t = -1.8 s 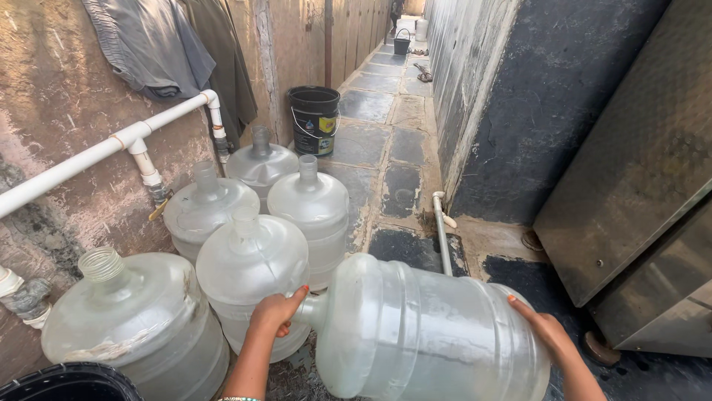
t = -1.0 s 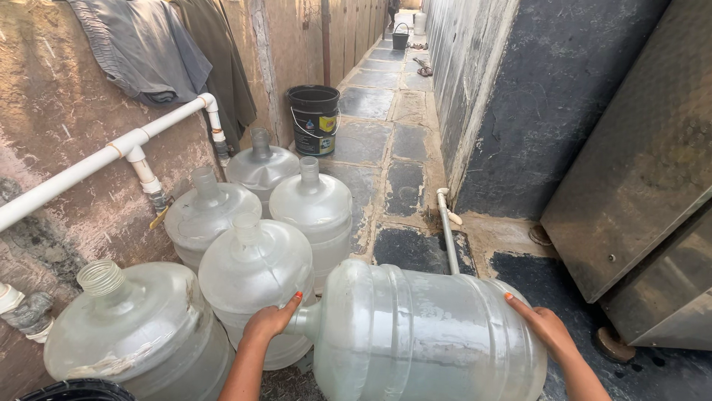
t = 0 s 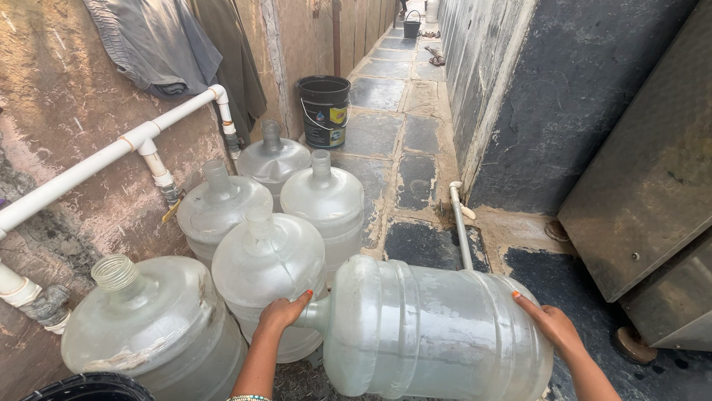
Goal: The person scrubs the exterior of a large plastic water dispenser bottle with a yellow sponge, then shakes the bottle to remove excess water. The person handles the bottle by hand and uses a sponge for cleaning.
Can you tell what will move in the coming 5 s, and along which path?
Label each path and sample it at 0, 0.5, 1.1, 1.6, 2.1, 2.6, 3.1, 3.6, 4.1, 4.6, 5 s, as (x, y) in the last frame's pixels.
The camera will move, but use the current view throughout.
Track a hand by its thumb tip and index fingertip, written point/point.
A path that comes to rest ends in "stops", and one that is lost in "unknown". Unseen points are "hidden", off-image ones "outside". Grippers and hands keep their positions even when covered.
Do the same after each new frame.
large clear plastic water bottle: (434, 331) (435, 346) (438, 358) (439, 359) (437, 354) (440, 357) (452, 320) (462, 264) (444, 328) (445, 323) (440, 327)
left hand: (310, 295)/(288, 307) (311, 309)/(291, 326) (312, 313)/(283, 336) (313, 315)/(293, 346) (310, 316)/(290, 348) (311, 318)/(290, 347) (314, 283)/(303, 306) (294, 256)/(304, 265) (315, 279)/(302, 290) (313, 279)/(304, 288) (313, 284)/(302, 294)
right hand: (519, 298)/(532, 319) (516, 306)/(534, 330) (516, 310)/(537, 333) (516, 309)/(537, 332) (516, 307)/(534, 330) (519, 312)/(538, 335) (547, 290)/(559, 302) (633, 293)/(593, 265) (543, 294)/(548, 318) (544, 291)/(552, 311) (538, 290)/(547, 310)

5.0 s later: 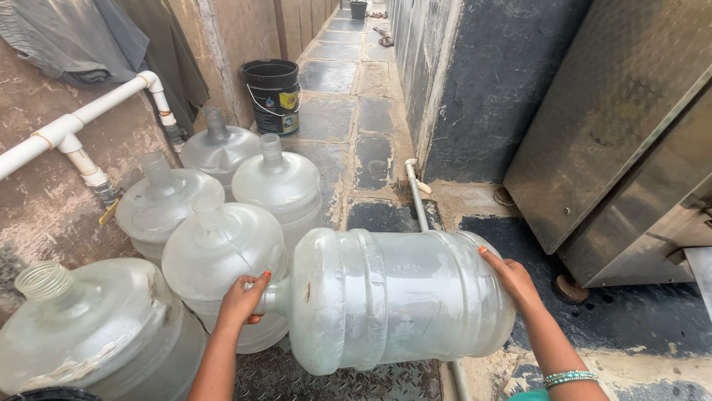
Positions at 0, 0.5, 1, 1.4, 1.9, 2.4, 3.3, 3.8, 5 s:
large clear plastic water bottle: (398, 299) (404, 302) (402, 302) (401, 303) (403, 304) (402, 309) (403, 308) (424, 219) (398, 301)
left hand: (270, 274)/(260, 286) (276, 279)/(260, 288) (276, 280)/(265, 295) (275, 277)/(262, 295) (276, 279)/(263, 297) (276, 282)/(264, 299) (268, 277)/(262, 298) (231, 250)/(237, 246) (264, 275)/(242, 285)
right hand: (484, 252)/(494, 270) (485, 255)/(495, 273) (485, 257)/(496, 274) (484, 260)/(493, 278) (483, 260)/(493, 279) (480, 262)/(494, 278) (484, 258)/(485, 273) (578, 246)/(545, 210) (476, 262)/(485, 281)

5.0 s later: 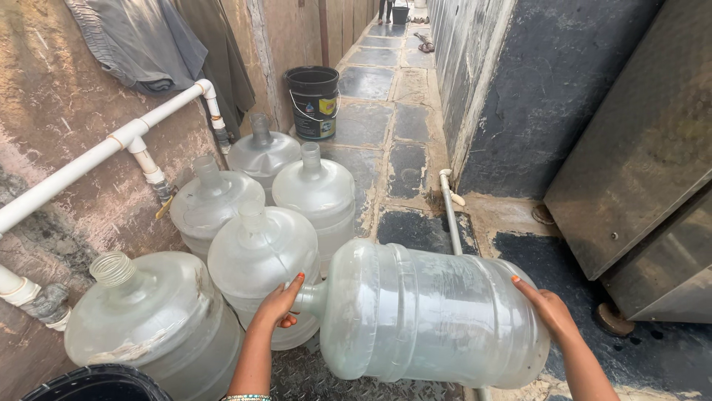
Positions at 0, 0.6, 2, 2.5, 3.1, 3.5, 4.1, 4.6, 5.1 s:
large clear plastic water bottle: (432, 315) (429, 307) (426, 327) (434, 330) (462, 232) (443, 264) (434, 281) (453, 262) (431, 339)
left hand: (302, 277)/(279, 285) (294, 268)/(289, 284) (296, 289)/(276, 296) (302, 294)/(289, 303) (268, 256)/(273, 245) (284, 262)/(288, 261) (279, 259)/(287, 256) (258, 255)/(271, 261) (305, 276)/(297, 290)
right hand: (517, 282)/(524, 302) (519, 271)/(528, 290) (509, 286)/(514, 302) (515, 291)/(528, 311) (645, 283)/(597, 238) (589, 267)/(548, 265) (536, 277)/(533, 269) (602, 273)/(567, 245) (513, 296)/(511, 305)

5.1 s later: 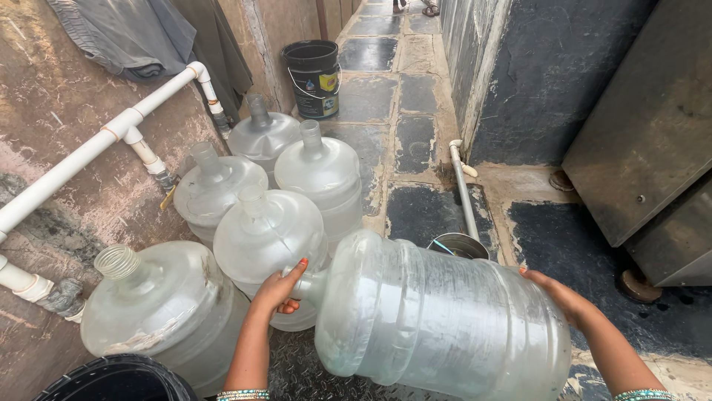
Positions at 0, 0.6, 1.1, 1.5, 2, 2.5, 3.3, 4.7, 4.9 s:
large clear plastic water bottle: (438, 317) (463, 240) (437, 320) (434, 291) (439, 311) (441, 309) (441, 316) (442, 326) (455, 237)
left hand: (307, 261)/(300, 274) (273, 249)/(279, 247) (299, 260)/(292, 275) (303, 260)/(290, 268) (310, 273)/(283, 276) (310, 275)/(285, 277) (308, 279)/(282, 283) (310, 271)/(305, 293) (287, 262)/(286, 243)
right hand: (524, 270)/(522, 279) (631, 247)/(583, 221) (529, 269)/(526, 287) (529, 265)/(533, 277) (527, 271)/(538, 292) (527, 268)/(540, 289) (529, 270)/(542, 290) (526, 278)/(531, 296) (586, 249)/(572, 229)

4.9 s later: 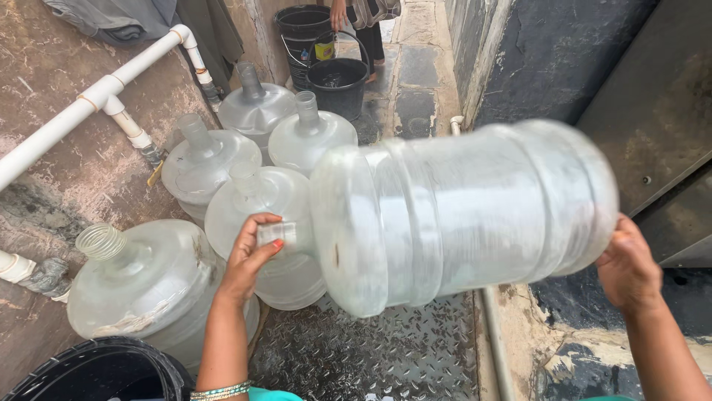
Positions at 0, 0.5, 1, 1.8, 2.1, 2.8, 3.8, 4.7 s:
large clear plastic water bottle: (458, 216) (451, 218) (436, 261) (441, 281) (449, 223) (446, 255) (447, 230) (465, 202)
left hand: (279, 241)/(278, 220) (270, 223)/(282, 228) (292, 233)/(284, 229) (297, 228)/(298, 240) (290, 224)/(288, 214) (291, 230)/(287, 238) (283, 222)/(286, 229) (248, 209)/(258, 217)
right hand: (598, 232)/(581, 209) (622, 219)/(568, 209) (542, 236)/(538, 247) (535, 247)/(533, 265) (568, 224)/(557, 217) (570, 226)/(554, 236) (597, 226)/(561, 225) (633, 224)/(586, 197)

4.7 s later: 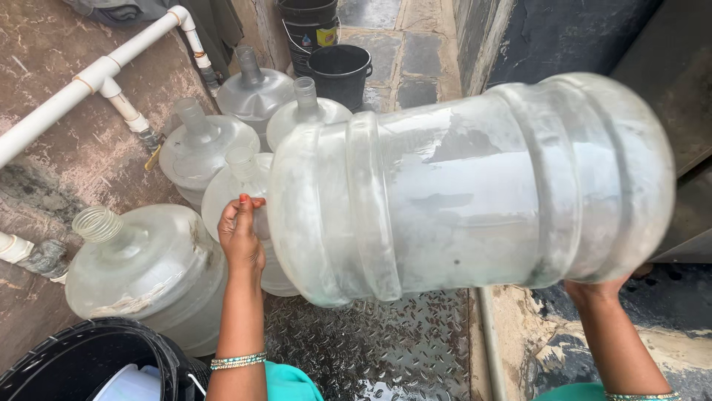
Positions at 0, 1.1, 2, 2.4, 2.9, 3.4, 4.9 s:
large clear plastic water bottle: (462, 195) (459, 204) (522, 200) (434, 254) (480, 176) (438, 244) (413, 286)
left hand: (245, 198)/(255, 207) (259, 203)/(276, 218) (260, 221)/(257, 214) (292, 210)/(292, 220) (241, 208)/(260, 209) (281, 205)/(293, 220) (289, 228)/(268, 239)
right hand: (627, 219)/(582, 192) (639, 224)/(592, 202) (651, 209)/(604, 178) (543, 229)/(540, 246) (655, 215)/(615, 188) (562, 224)/(548, 231) (512, 253)/(513, 275)

